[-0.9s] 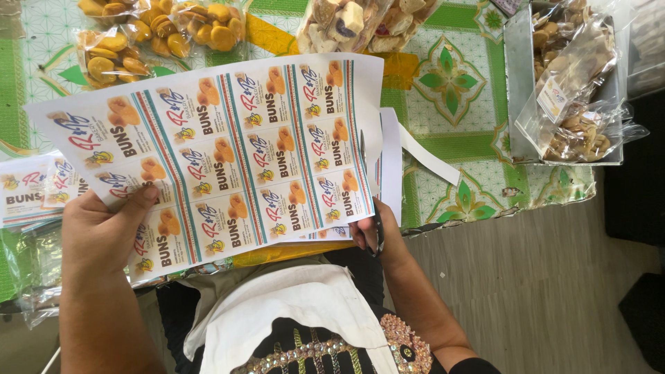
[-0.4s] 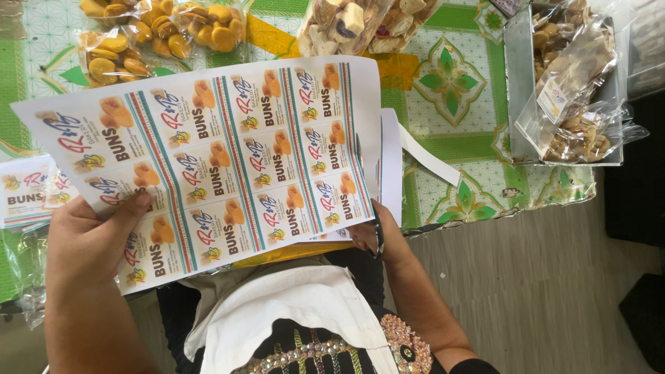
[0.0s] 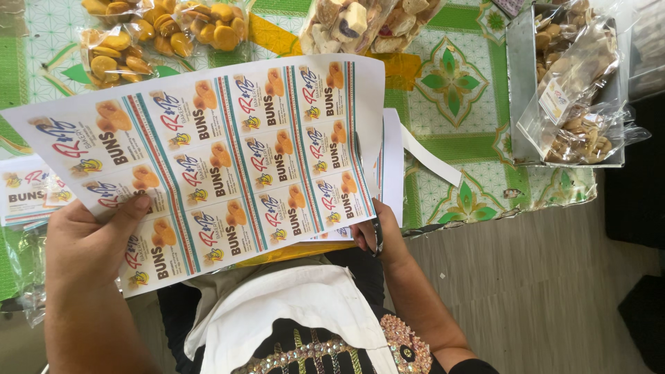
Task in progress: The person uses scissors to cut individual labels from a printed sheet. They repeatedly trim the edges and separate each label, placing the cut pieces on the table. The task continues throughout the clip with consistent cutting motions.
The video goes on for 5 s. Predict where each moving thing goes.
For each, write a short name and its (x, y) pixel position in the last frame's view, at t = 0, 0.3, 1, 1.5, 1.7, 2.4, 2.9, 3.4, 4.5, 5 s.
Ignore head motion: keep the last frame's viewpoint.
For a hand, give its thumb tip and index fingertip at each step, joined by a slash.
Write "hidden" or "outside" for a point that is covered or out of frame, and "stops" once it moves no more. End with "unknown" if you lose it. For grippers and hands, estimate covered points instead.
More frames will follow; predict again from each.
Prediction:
printed sheet of bun labels: (220, 168) (220, 169) (235, 180) (235, 178) (237, 183) (242, 180) (242, 180) (252, 193) (260, 201) (263, 201)
black-handled scissors: (375, 215) (375, 216) (374, 194) (375, 199) (376, 200) (371, 154) (369, 148) hidden (382, 138) (382, 139)
left hand: (140, 200)/(141, 187) (142, 202)/(142, 187) (155, 209)/(153, 194) (154, 208)/(154, 192) (158, 208)/(156, 194) (162, 208)/(163, 195) (165, 208)/(165, 194) (170, 217)/(173, 205) (178, 220)/(182, 209) (181, 221)/(184, 209)
right hand: (353, 208)/(354, 216) (353, 210)/(354, 217) (366, 200)/(353, 190) (360, 198)/(349, 187) (365, 198)/(351, 186) (365, 198)/(355, 186) (369, 199)/(355, 189) (375, 190)/(356, 187) (369, 196)/(363, 178) (383, 185)/(365, 177)

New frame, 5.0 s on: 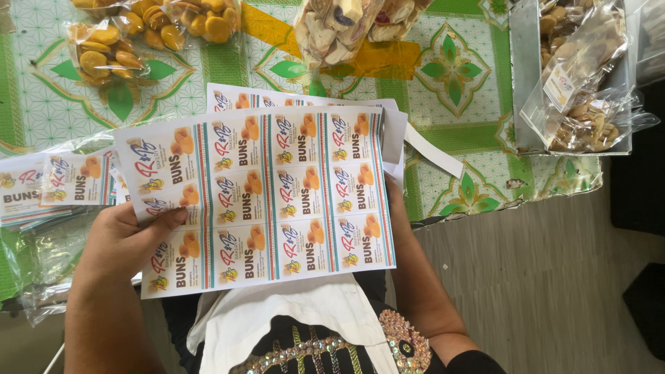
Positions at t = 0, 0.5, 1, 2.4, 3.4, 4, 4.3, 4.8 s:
printed sheet of bun labels: (260, 196) (259, 196) (255, 194) (240, 190) (224, 120) stops
black-handled scissors: (380, 133) (381, 150) (382, 167) (377, 179) (350, 209) stops
left hand: (177, 218)/(181, 205) (178, 218)/(182, 205) (177, 216)/(180, 204) (165, 208)/(167, 198) (159, 170)/(149, 151) stops
right hand: (382, 179)/(363, 171) (385, 180)/(365, 175) (380, 179)/(360, 178) (377, 188)/(358, 193) (366, 237)/(334, 223) (366, 237)/(334, 224) (368, 238)/(334, 224) (363, 232)/(340, 229)

